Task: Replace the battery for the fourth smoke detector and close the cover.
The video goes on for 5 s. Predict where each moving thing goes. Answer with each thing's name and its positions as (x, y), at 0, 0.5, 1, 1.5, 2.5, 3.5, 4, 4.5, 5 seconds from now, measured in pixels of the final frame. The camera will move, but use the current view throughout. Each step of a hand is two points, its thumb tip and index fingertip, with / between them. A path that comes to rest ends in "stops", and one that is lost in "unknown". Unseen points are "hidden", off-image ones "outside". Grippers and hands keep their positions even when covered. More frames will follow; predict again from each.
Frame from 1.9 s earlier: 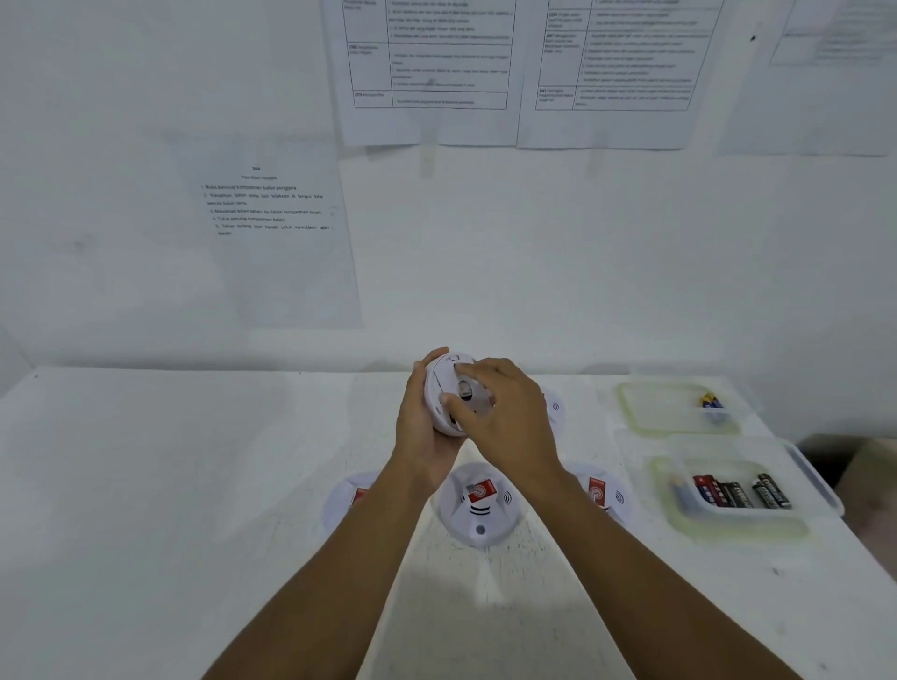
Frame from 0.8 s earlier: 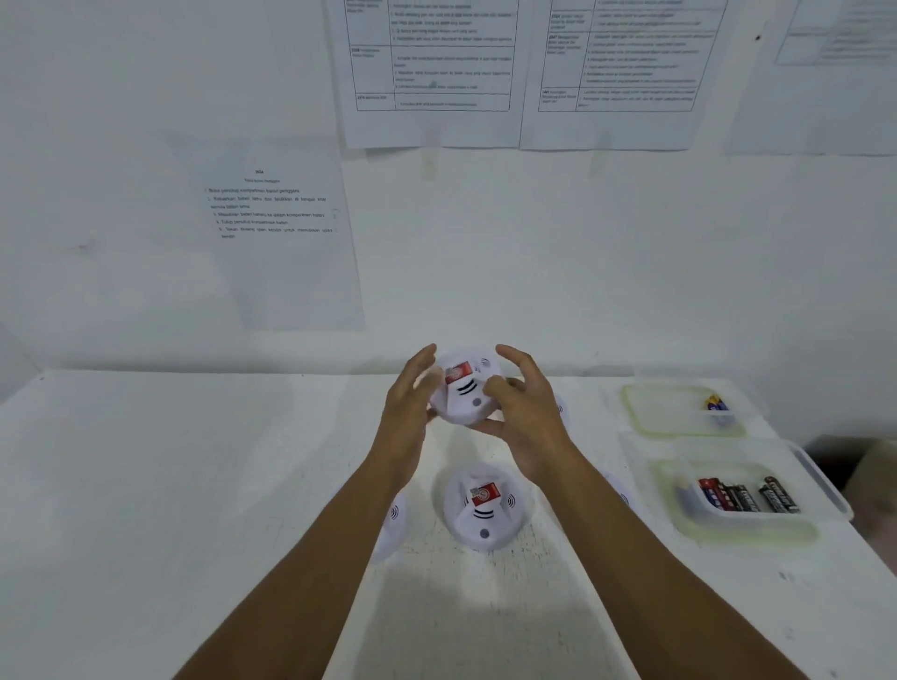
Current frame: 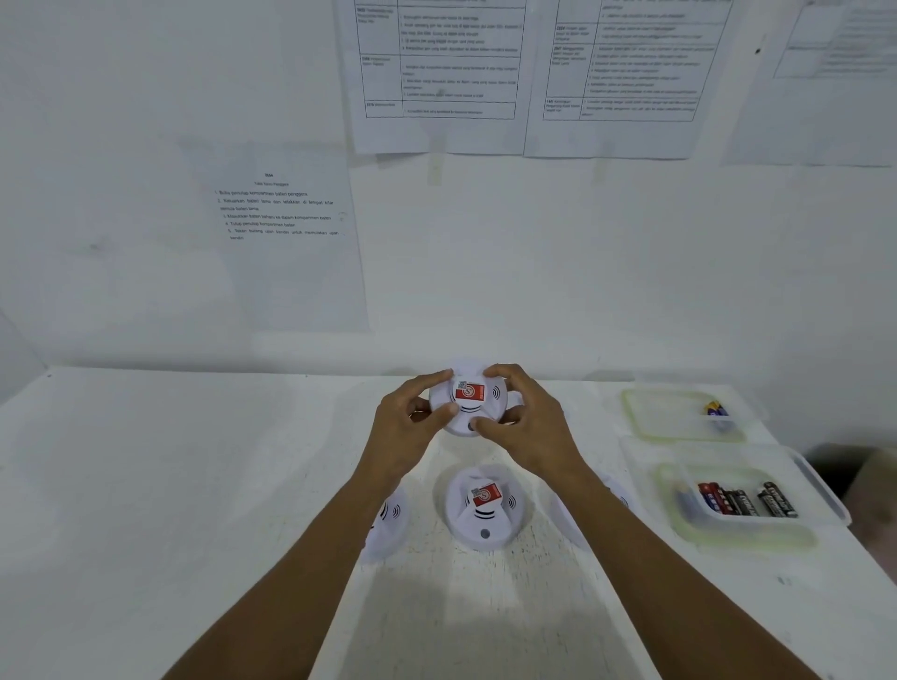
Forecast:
white round smoke detector: (469, 400) (471, 398) (468, 398) (469, 401) (468, 399) (462, 402) (456, 402) (451, 401) (427, 422)
left hand: (458, 403)/(453, 373) (459, 403)/(452, 371) (456, 400)/(450, 369) (456, 402)/(456, 373) (454, 401)/(453, 374) (453, 410)/(451, 375) (448, 410)/(444, 377) (443, 412)/(440, 376) (422, 430)/(420, 404)
right hand: (471, 418)/(486, 374) (469, 416)/(487, 373) (476, 405)/(485, 372) (487, 404)/(486, 376) (485, 402)/(483, 377) (473, 413)/(478, 379) (469, 412)/(474, 379) (462, 412)/(469, 378) (437, 431)/(438, 402)

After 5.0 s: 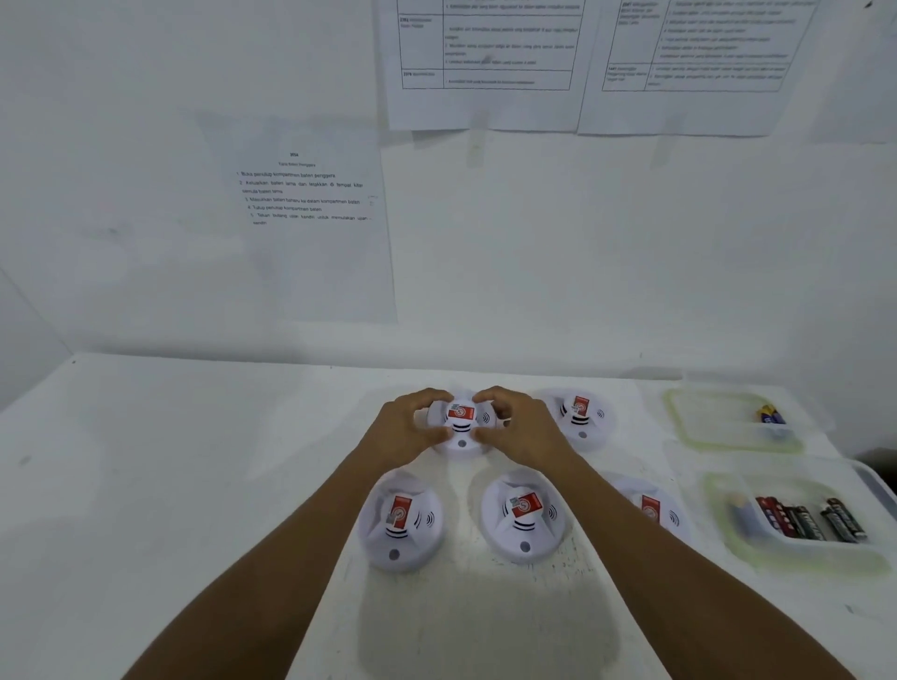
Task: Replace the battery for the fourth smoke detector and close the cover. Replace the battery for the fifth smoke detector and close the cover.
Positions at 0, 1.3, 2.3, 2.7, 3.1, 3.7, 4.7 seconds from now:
white round smoke detector: (577, 418) (594, 408) (583, 388) (553, 392) (534, 397) (570, 401) (541, 420)
white detector back cover: hidden hidden (583, 387) (592, 384) (608, 427) hidden (593, 435)
black AA battery: hidden hidden hidden (545, 401) (528, 407) (564, 409) (576, 410)
black AA battery: hidden hidden hidden (543, 412) (527, 418) (567, 418) (540, 443)
left hand: (455, 431)/(452, 402) (601, 438)/(589, 382) (548, 358)/(569, 342) (522, 362)/(538, 349) (505, 367)/(521, 355) (538, 366)/(554, 349) (512, 383)/(537, 368)
right hand: (471, 433)/(472, 402) (633, 415)/(615, 392) (560, 396)/(584, 360) (609, 378)/(605, 376) (618, 410)/(603, 407) (552, 414)/(569, 370) (575, 422)/(578, 407)

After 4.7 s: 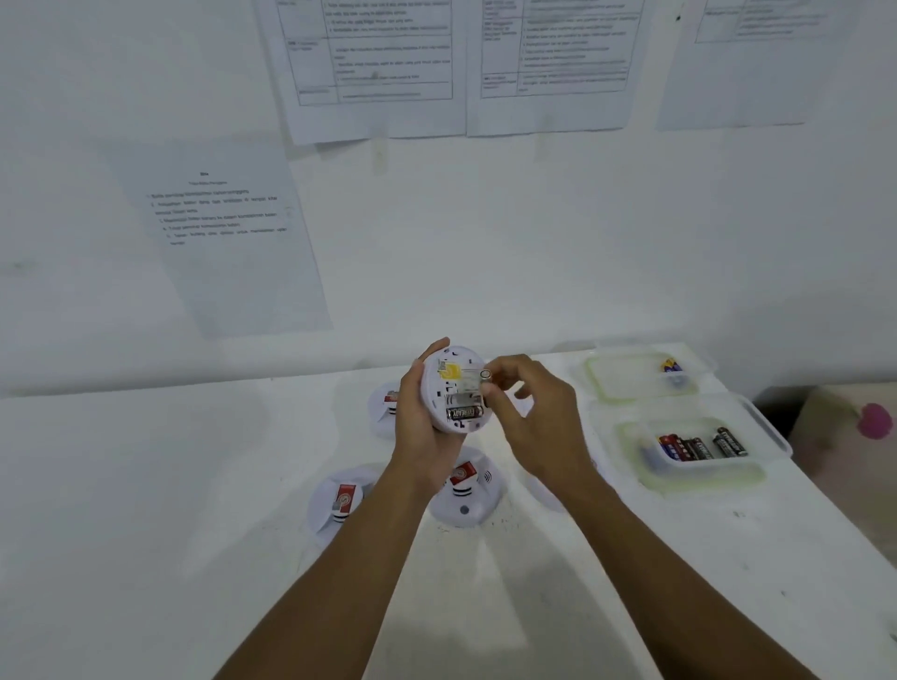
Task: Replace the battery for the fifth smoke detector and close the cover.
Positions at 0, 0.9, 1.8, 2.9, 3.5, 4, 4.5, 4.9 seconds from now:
white round smoke detector: (455, 388) (644, 400) (649, 380) (632, 388) (649, 376) (628, 352) (607, 350) (605, 348)
black AA battery: (486, 376) (720, 436) (732, 440) stops
black AA battery: (464, 412) (645, 423) (654, 404) (721, 404) (724, 444) stops
blue and yellow AA battery: (669, 367) (669, 367) (669, 367) (669, 367) (669, 367) (669, 367) (650, 372) (652, 331)
left hand: (432, 362)/(454, 346) (622, 373)/(632, 357) (620, 353)/(637, 332) (608, 363)/(622, 346) (628, 349)/(634, 334) (609, 327)/(618, 317) (588, 326)/(596, 316) (583, 323)/(594, 313)
right hand: (486, 386)/(486, 373) (720, 419)/(718, 428) (693, 398)/(686, 406) (727, 391)/(732, 387) (726, 379)/(717, 382) (682, 355)/(664, 353) (651, 369)/(648, 360) (665, 315)/(669, 314)

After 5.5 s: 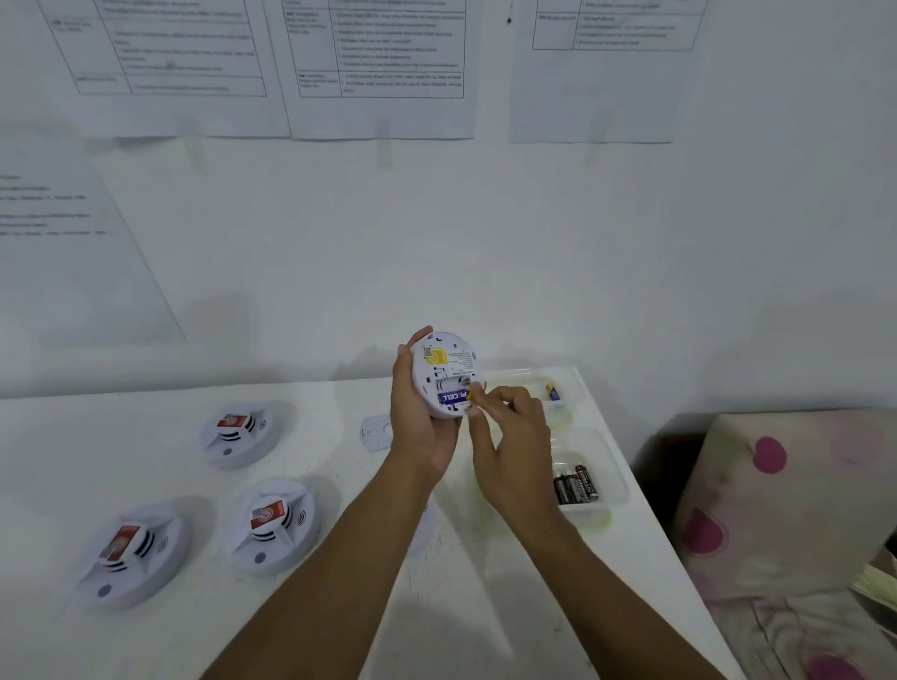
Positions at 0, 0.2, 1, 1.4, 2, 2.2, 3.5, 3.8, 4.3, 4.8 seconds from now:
white round smoke detector: (446, 373) (445, 376) (448, 373) (437, 375) (438, 374) (445, 381) (288, 396) (298, 398) (334, 412) (347, 412)
white detector back cover: (378, 432) (378, 432) (378, 432) (378, 432) (378, 432) (378, 432) (385, 429) (385, 417) (366, 394) (363, 409)
blue and yellow AA battery: (454, 397) (453, 399) (453, 392) (440, 394) (442, 394) (449, 403) (286, 420) (294, 421) (331, 435) hidden
blue and yellow AA battery: (552, 391) (552, 391) (552, 391) (531, 396) (496, 363) (472, 376) (298, 407) (307, 409) (339, 420) hidden
left hand: (411, 349)/(439, 334) (413, 352)/(440, 338) (421, 347)/(443, 336) (409, 348)/(431, 337) (411, 347)/(433, 337) (416, 351)/(440, 340) (254, 370)/(284, 356) (264, 372)/(294, 358) (307, 377)/(337, 369) (311, 383)/(344, 368)
right hand: (475, 409)/(469, 385) (482, 422)/(467, 395) (551, 375)/(530, 373) (524, 385)/(523, 374) (498, 357)/(496, 351) (476, 374)/(481, 366) (385, 454)/(373, 405) (382, 428)/(392, 386) (349, 385)/(365, 354) (329, 405)/(354, 384)

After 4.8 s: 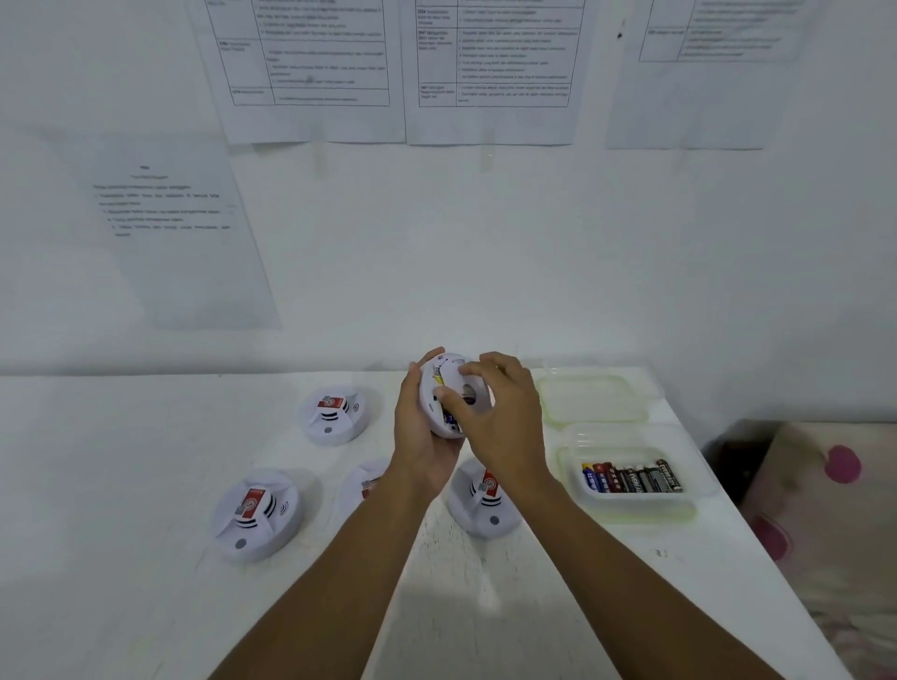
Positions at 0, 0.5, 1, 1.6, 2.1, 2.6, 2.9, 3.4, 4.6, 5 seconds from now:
white round smoke detector: (451, 395) (456, 399) (455, 405) (452, 399) (455, 401) (450, 400) (467, 403) (482, 399) (476, 400) (474, 401)
left hand: (421, 366)/(448, 355) (432, 369)/(456, 357) (439, 371)/(454, 359) (423, 365)/(453, 356) (427, 367)/(454, 355) (433, 367)/(451, 354) (430, 349)/(466, 343) (472, 407)/(465, 372) (466, 405)/(463, 370) (463, 405)/(459, 370)
right hand: (442, 386)/(460, 370) (447, 394)/(459, 370) (455, 388)/(463, 377) (453, 404)/(464, 377) (446, 417)/(455, 379) (452, 396)/(455, 377) (469, 384)/(490, 351) (488, 418)/(497, 371) (477, 420)/(494, 371) (487, 409)/(494, 371)

